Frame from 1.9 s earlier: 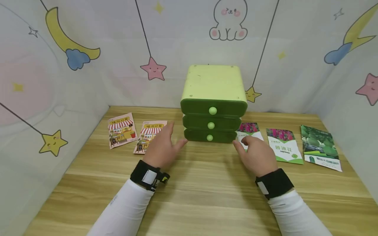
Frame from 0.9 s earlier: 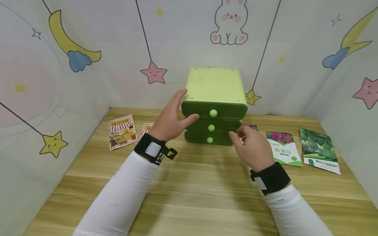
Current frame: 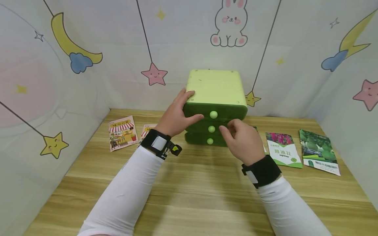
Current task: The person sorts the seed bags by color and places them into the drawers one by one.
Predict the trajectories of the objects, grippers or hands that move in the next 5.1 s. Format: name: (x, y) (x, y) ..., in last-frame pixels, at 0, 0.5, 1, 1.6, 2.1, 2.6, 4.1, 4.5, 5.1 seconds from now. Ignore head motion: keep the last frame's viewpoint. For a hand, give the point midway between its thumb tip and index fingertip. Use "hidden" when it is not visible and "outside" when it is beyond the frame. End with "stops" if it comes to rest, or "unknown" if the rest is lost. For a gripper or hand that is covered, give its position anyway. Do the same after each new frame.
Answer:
dark green drawer with round knob: (214, 111) (214, 111) (214, 111) (215, 112) (215, 112) (215, 112) (215, 116) (215, 118) (216, 120)
left hand: (196, 104) (196, 105) (195, 103) (194, 102) (194, 102) (193, 101) (191, 99) stops
right hand: (220, 128) (215, 123) (210, 123) (210, 122) (211, 122) (211, 122) (212, 128) (211, 130) (212, 133)

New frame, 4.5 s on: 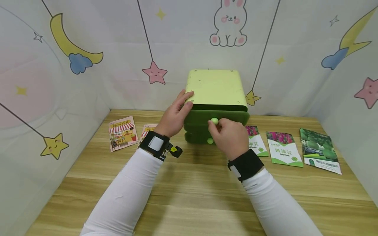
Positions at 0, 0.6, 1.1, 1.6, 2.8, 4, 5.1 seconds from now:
dark green drawer with round knob: (215, 117) (216, 120) (216, 122) (215, 125) (215, 131) (215, 136) (215, 138)
right hand: (211, 129) (212, 132) (212, 134) (211, 138) (212, 145) (212, 150) (212, 153)

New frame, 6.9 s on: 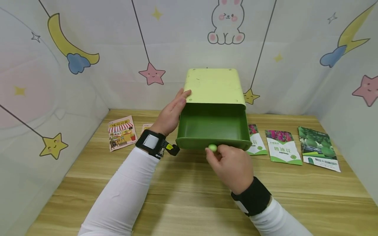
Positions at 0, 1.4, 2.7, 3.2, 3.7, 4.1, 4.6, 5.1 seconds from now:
left hand: (185, 95) (183, 95) (164, 113) (163, 119) (161, 123) (161, 124) (159, 125) unknown
right hand: (210, 156) (210, 157) (261, 128) (270, 127) (284, 133) (298, 139) (310, 148) (313, 152)

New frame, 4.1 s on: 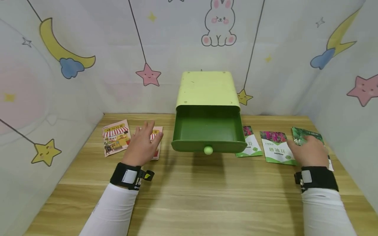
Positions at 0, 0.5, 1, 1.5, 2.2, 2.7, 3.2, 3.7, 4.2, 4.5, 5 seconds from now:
green gourd seed bag: (309, 136) (309, 136) (309, 136) (307, 145) (307, 146) (307, 145) (309, 138) (304, 117) (286, 106) (273, 103) (248, 102)
right hand: (292, 138) (303, 147) (307, 151) (305, 156) (306, 155) (312, 151) (314, 137) (316, 117) (291, 107) (281, 105) (261, 108)

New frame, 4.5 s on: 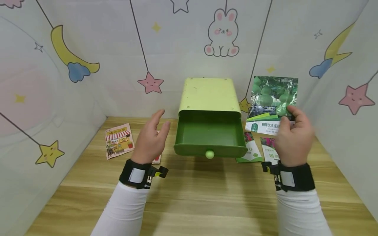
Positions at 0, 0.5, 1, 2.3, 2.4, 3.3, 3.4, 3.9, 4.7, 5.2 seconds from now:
green gourd seed bag: (272, 106) (252, 107) (233, 111) (206, 127) (205, 127) (202, 133) (203, 133) (204, 132) (206, 128) (207, 127)
left hand: (164, 115) (171, 116) (181, 122) (192, 134) (191, 134) (189, 138) (189, 137) (193, 136) (197, 131) (199, 128)
right hand: (281, 111) (261, 114) (245, 118) (225, 129) (229, 127) (249, 121) (249, 121) (246, 122) (243, 124) (243, 125)

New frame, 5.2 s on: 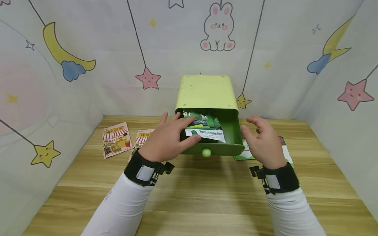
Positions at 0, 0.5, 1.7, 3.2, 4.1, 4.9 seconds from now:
right hand: (240, 123) (239, 123) (239, 123) (206, 162) (204, 161) (204, 157)

